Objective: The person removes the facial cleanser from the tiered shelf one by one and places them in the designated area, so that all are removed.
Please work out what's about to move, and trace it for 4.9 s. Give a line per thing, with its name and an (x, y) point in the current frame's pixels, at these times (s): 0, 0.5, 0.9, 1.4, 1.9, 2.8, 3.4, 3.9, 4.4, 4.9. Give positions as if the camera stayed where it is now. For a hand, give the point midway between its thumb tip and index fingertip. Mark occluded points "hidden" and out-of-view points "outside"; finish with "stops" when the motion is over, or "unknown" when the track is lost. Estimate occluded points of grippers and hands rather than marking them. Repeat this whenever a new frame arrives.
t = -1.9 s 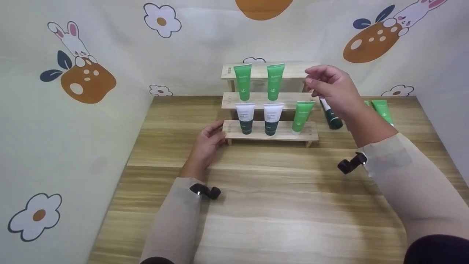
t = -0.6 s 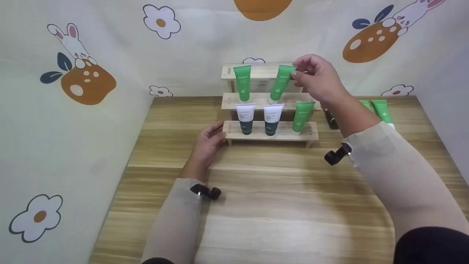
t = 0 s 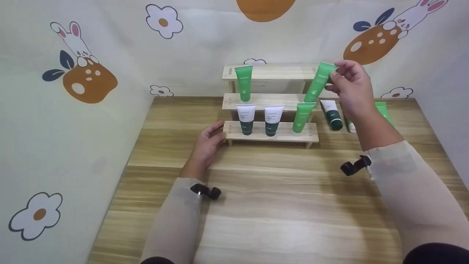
green cleanser tube with white cap: (318, 83) (334, 101) (333, 120) (329, 134) (328, 142) (326, 150) stops
right hand: (329, 70) (344, 83) (339, 102) (332, 117) (328, 123) (325, 130) (326, 125) (327, 117) (322, 102) (311, 81)

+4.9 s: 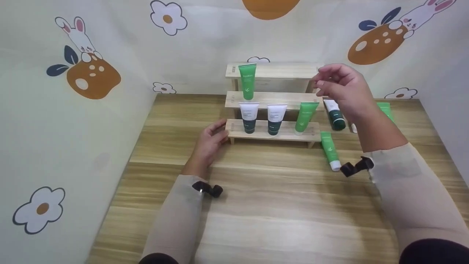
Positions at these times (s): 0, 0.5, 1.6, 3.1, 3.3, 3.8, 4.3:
green cleanser tube with white cap: (248, 82) (248, 82) (252, 84) (333, 85) (343, 88) (352, 114) (354, 131)
right hand: (315, 80) (279, 72) (255, 72) (341, 68) (350, 71) (360, 96) (360, 113)

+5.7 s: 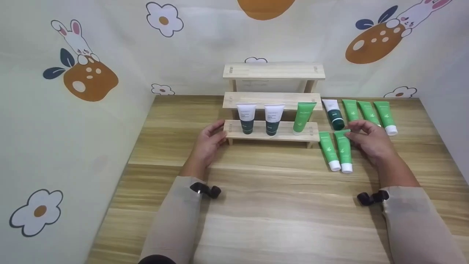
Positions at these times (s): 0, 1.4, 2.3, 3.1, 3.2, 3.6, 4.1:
green cleanser tube with white cap: (303, 117) (303, 117) (303, 117) (303, 118) (303, 118) (306, 118) (316, 120)
right hand: (343, 131) (342, 124) (320, 108) (310, 108) (309, 108) (314, 107) (323, 107)

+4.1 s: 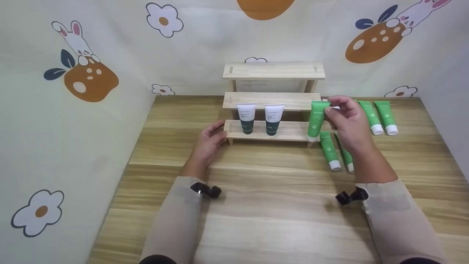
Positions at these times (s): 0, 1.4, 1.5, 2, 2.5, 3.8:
green cleanser tube with white cap: (317, 120) (367, 136) (368, 137) (367, 146) (366, 151) (368, 152)
right hand: (323, 106) (369, 116) (371, 117) (368, 125) (364, 130) (363, 124)

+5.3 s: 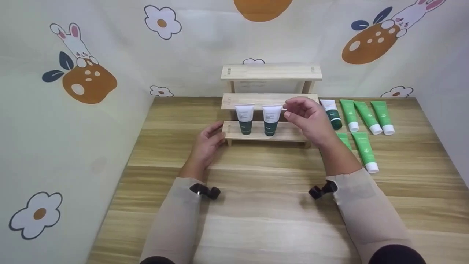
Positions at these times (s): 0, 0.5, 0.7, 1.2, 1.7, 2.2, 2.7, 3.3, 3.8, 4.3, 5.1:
white and dark green cleanser tube: (271, 120) (271, 120) (272, 120) (274, 120) (292, 121) (313, 120) (335, 123) (370, 130) (386, 137) (386, 146) (385, 151)
right hand: (283, 111) (277, 112) (277, 113) (281, 111) (297, 108) (320, 107) (344, 109) (377, 112) (393, 117) (387, 126) (382, 132)

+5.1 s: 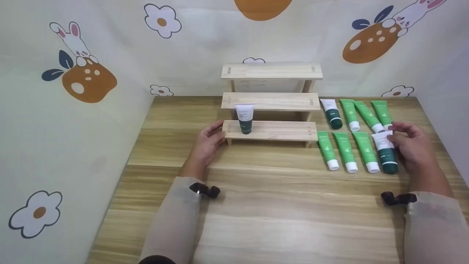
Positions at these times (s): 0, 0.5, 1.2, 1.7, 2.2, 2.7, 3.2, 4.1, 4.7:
white and dark green cleanser tube: (245, 119) (245, 119) (245, 119) (245, 119) (245, 119) (245, 119) (248, 121) (257, 120) (293, 121)
right hand: (383, 132) (388, 127) (344, 122) (299, 124) (272, 119) (253, 114) (253, 114) (263, 110) (298, 107)

